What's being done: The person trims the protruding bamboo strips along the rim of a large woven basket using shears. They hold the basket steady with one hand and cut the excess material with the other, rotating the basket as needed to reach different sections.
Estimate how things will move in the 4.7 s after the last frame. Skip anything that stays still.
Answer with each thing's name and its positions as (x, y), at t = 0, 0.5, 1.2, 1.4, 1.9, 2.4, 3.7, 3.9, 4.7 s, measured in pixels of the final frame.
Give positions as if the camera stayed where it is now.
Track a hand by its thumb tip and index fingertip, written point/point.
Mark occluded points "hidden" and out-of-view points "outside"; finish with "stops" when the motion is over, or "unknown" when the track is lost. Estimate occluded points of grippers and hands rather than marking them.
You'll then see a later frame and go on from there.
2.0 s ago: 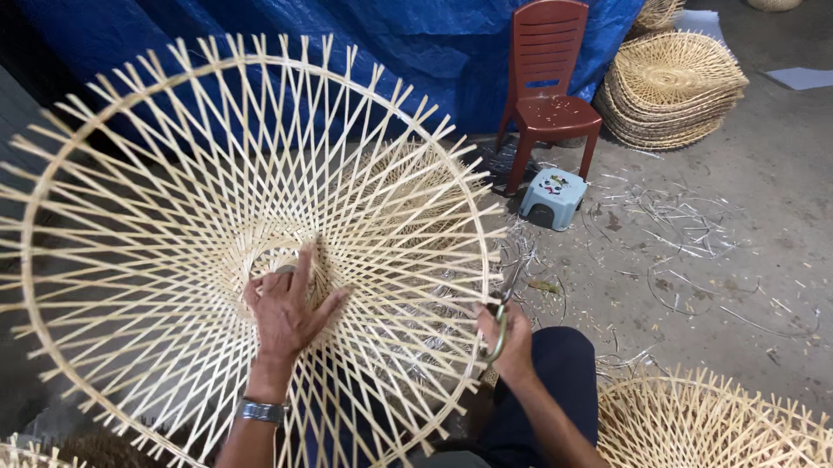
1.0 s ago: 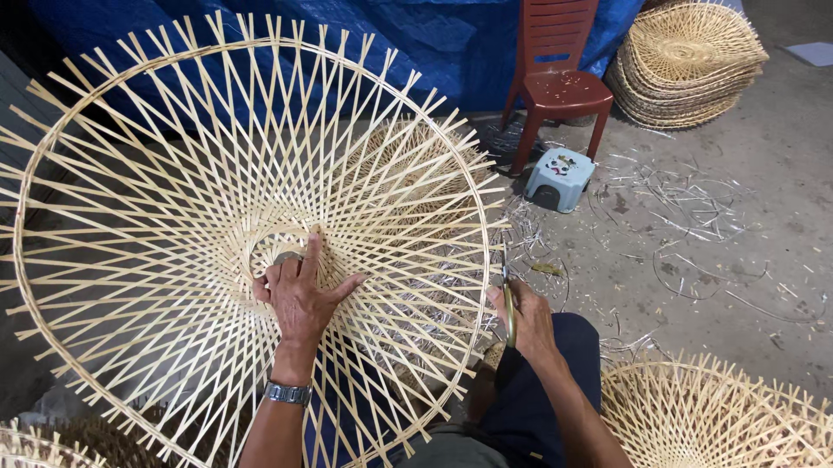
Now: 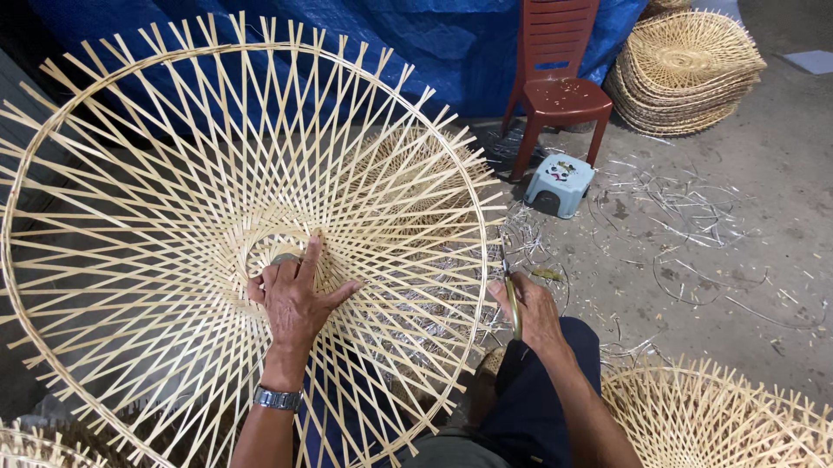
large woven bamboo basket: (267, 251) (263, 250) (263, 251) (267, 252) (269, 255) (266, 252) (270, 253) (271, 247) (249, 234)
left hand: (360, 290)/(319, 242) (357, 293)/(316, 241) (356, 295)/(317, 242) (358, 295)/(319, 245) (359, 299)/(323, 246) (358, 299)/(320, 246) (356, 299)/(324, 248) (359, 294)/(323, 239) (346, 255)/(291, 215)

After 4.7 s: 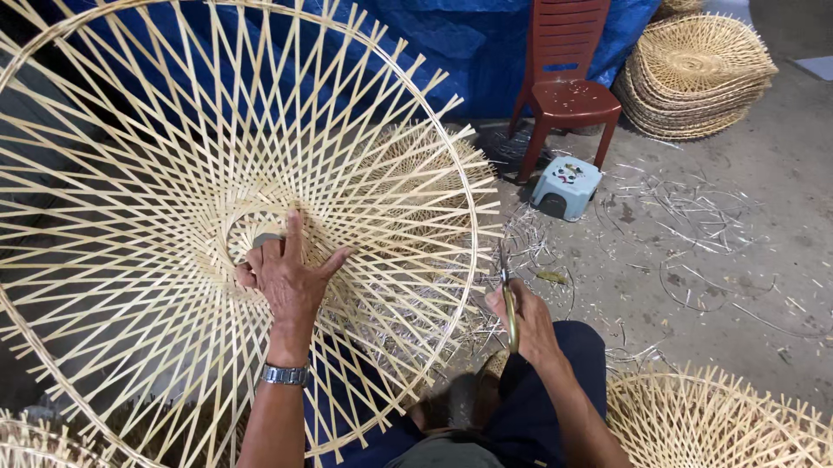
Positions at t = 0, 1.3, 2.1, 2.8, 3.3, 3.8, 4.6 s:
large woven bamboo basket: (254, 230) (257, 237) (259, 238) (256, 241) (252, 243) (253, 245) (256, 250)
metal shears with brass-colored handles: (506, 294) (507, 281) (506, 273) (507, 273) (508, 273) (506, 273) (500, 301)
left hand: (350, 254)/(296, 212) (356, 263)/(303, 220) (356, 268)/(305, 228) (355, 275)/(308, 232) (351, 277)/(307, 231) (351, 286)/(308, 234) (351, 294)/(304, 240)
right hand: (488, 296)/(499, 297) (492, 283)/(504, 289) (491, 278)/(502, 297) (490, 274)/(506, 285) (493, 281)/(509, 297) (489, 274)/(504, 284) (472, 306)/(479, 309)

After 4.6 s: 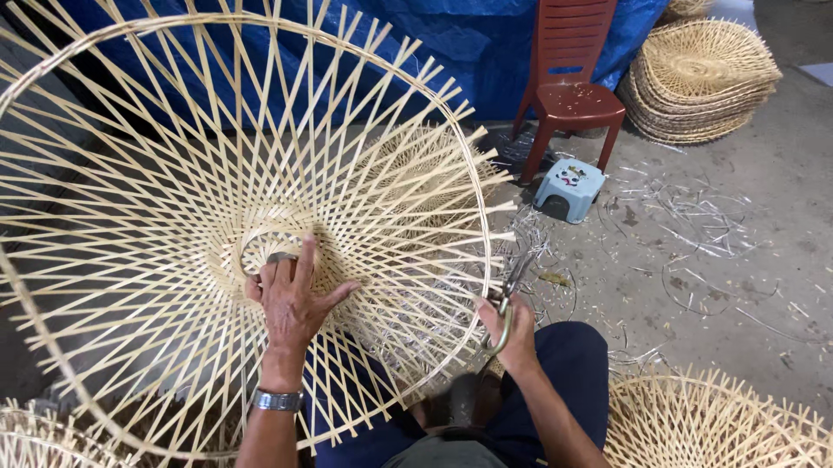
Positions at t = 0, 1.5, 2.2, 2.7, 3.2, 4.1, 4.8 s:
metal shears with brass-colored handles: (506, 300) (512, 279) (518, 276) (517, 275) (520, 279) (517, 266) (522, 262)
left hand: (359, 292)/(313, 237) (371, 272)/(315, 228) (371, 276)/(319, 226) (366, 275)/(314, 226) (358, 277)/(311, 229) stops
right hand: (479, 305)/(485, 308) (497, 279)/(506, 298) (504, 277)/(510, 294) (499, 277)/(513, 297) (505, 281)/(511, 296) (501, 265)/(508, 284) (512, 268)/(516, 281)

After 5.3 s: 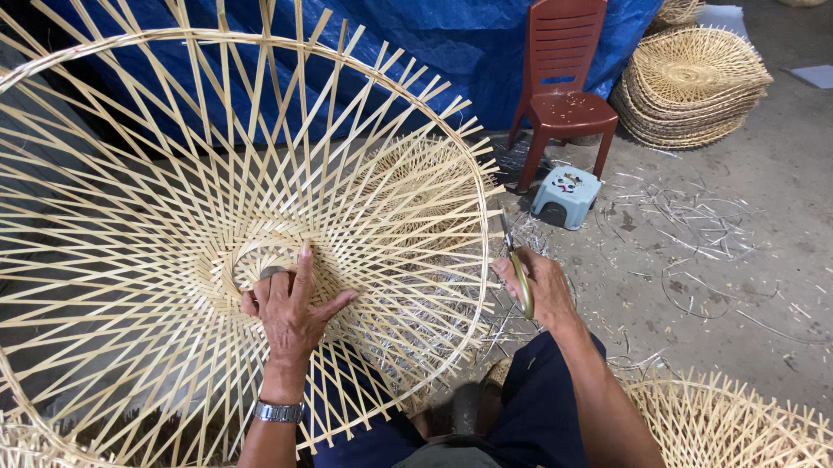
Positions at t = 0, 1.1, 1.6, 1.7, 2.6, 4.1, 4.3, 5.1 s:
large woven bamboo basket: (258, 263) (262, 260) (273, 256) (273, 255) (268, 263) (263, 251) stops
metal shears with brass-colored handles: (515, 263) (514, 269) (529, 268) (531, 268) (516, 280) (513, 274) (512, 269) (508, 269)
left hand: (356, 297)/(307, 252) (362, 281)/(277, 243) (371, 276)/(300, 245) (371, 275)/(300, 239) (364, 290)/(302, 244) (355, 287)/(299, 232) stops
right hand: (498, 262)/(509, 279) (497, 270)/(513, 292) (510, 272)/(529, 282) (512, 271)/(528, 279) (502, 280)/(513, 288) (500, 275)/(507, 283) (496, 270)/(506, 278) (496, 274)/(508, 293)

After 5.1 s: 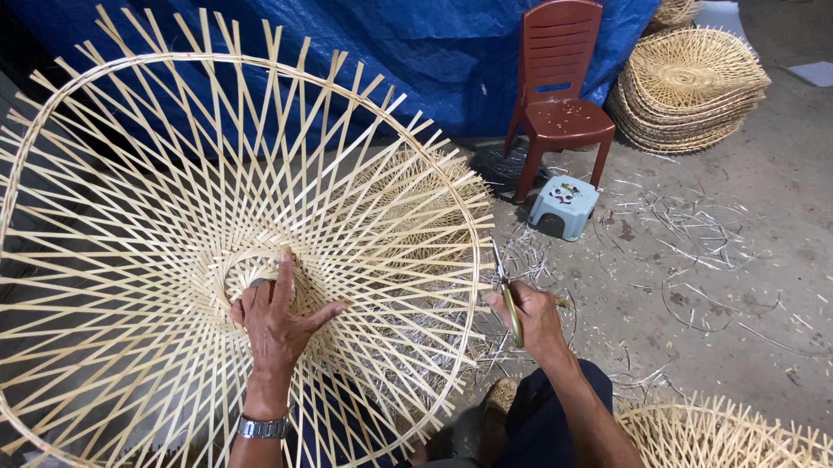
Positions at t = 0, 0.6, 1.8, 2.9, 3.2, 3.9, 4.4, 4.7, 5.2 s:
metal shears with brass-colored handles: (505, 290) (505, 285) (507, 286) (492, 307) (480, 326) (490, 315) (485, 308) stops
left hand: (344, 311)/(286, 255) (342, 317)/(293, 255) (335, 322)/(297, 259) (327, 326)/(299, 261) (341, 293)/(280, 247) (336, 298)/(278, 255) (335, 304)/(284, 260) stops
right hand: (493, 296)/(506, 314) (487, 289)/(502, 291) (492, 293)/(507, 300) (472, 314)/(476, 305) (459, 331)/(461, 331) (475, 316)/(482, 323) (468, 305)/(479, 316) (466, 308)/(483, 320) (471, 311)/(481, 320)

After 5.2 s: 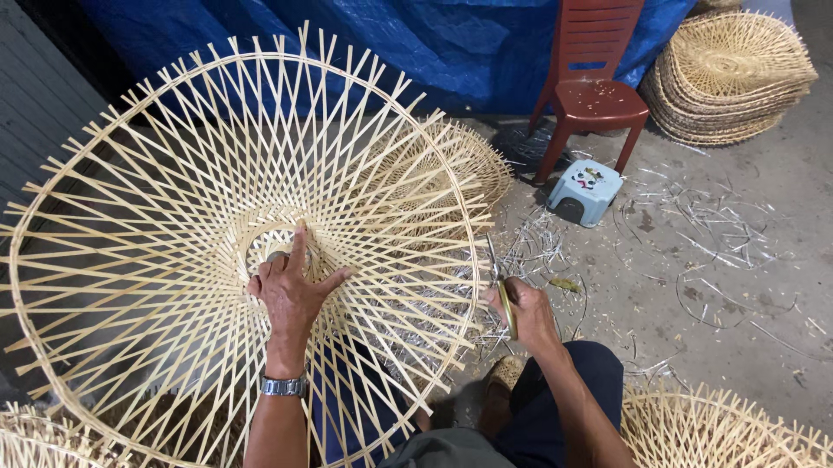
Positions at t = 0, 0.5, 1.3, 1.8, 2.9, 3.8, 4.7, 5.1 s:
metal shears with brass-colored handles: (501, 287) (505, 276) (504, 282) (510, 285) (502, 276) (506, 265) (496, 300) (503, 301)
left hand: (350, 276)/(301, 233) (356, 279)/(307, 235) (353, 286)/(307, 240) (350, 285)/(305, 241) (355, 291)/(315, 244) (357, 290)/(315, 239) (353, 280)/(299, 234) (356, 285)/(311, 240)
right hand: (488, 291)/(497, 301) (486, 278)/(507, 288) (487, 289)/(510, 304) (493, 292)/(506, 303) (486, 279)/(496, 296) (490, 268)/(509, 286) (477, 309)/(474, 309) (486, 302)/(496, 302)

